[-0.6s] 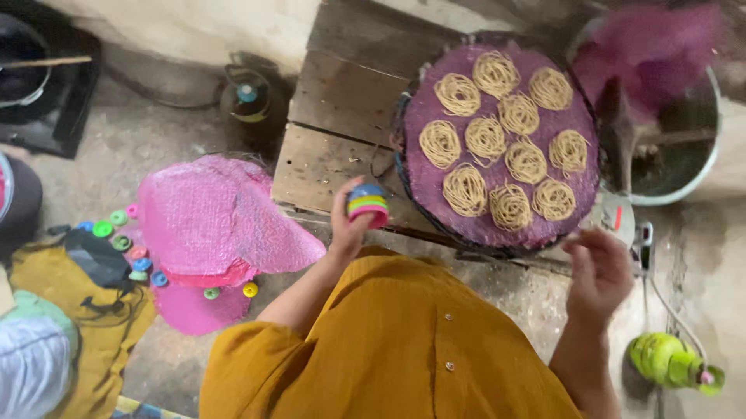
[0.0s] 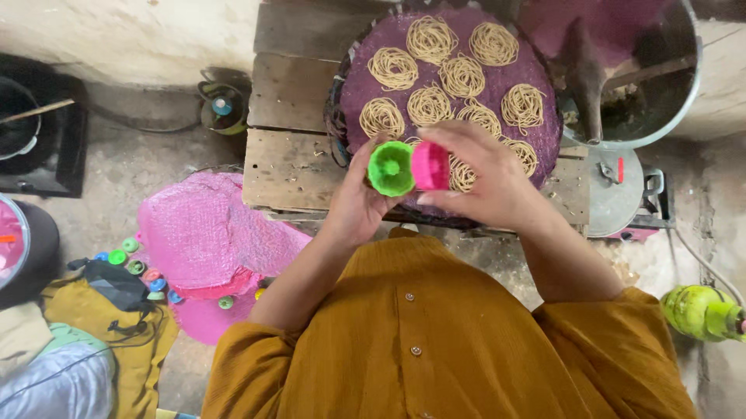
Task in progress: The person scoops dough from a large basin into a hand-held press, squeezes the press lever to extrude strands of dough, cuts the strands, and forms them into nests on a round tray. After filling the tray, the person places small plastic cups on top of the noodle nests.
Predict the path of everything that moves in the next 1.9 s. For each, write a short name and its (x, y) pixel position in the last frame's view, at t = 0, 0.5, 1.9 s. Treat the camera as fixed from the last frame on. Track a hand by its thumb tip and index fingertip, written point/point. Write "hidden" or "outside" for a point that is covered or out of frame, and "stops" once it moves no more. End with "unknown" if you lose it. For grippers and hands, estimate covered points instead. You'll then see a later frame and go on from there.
pink plastic cup: (429, 166) (445, 201) (446, 198)
green plastic cup: (392, 169) (397, 154) hidden
left hand: (358, 147)/(379, 132) (371, 139)/(391, 124) (423, 121)/(421, 114)
right hand: (425, 201)/(424, 133) (433, 221)/(441, 155) (463, 125)/(450, 72)

